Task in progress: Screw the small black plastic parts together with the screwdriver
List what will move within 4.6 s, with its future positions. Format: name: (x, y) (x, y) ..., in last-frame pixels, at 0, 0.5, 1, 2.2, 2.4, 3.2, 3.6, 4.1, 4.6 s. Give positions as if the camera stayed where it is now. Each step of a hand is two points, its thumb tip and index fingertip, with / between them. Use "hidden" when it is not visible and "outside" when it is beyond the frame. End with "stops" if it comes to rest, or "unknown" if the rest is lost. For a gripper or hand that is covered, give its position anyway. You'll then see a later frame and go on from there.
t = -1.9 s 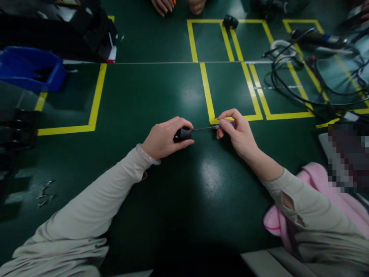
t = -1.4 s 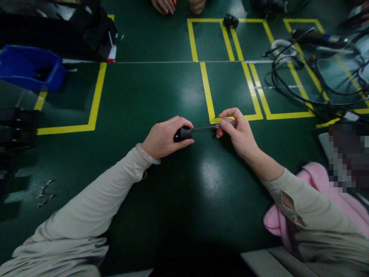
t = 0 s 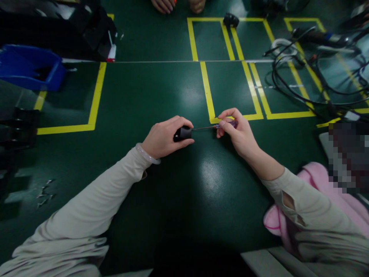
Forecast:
right hand: (216, 120)/(221, 119) (218, 117)/(221, 120) (216, 119)/(223, 122) (221, 114)/(221, 121) (221, 114)/(221, 121) (222, 114)/(220, 123) (222, 113)/(219, 124) (222, 113)/(220, 123) (219, 116)/(220, 122)

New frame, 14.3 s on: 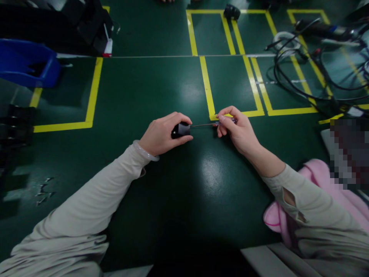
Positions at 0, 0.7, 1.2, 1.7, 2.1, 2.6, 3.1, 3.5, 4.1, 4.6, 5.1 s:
right hand: (216, 115)/(219, 119) (219, 112)/(219, 121) (218, 113)/(219, 120) (223, 109)/(220, 119) (221, 110)/(220, 117) (219, 111)/(221, 118) stops

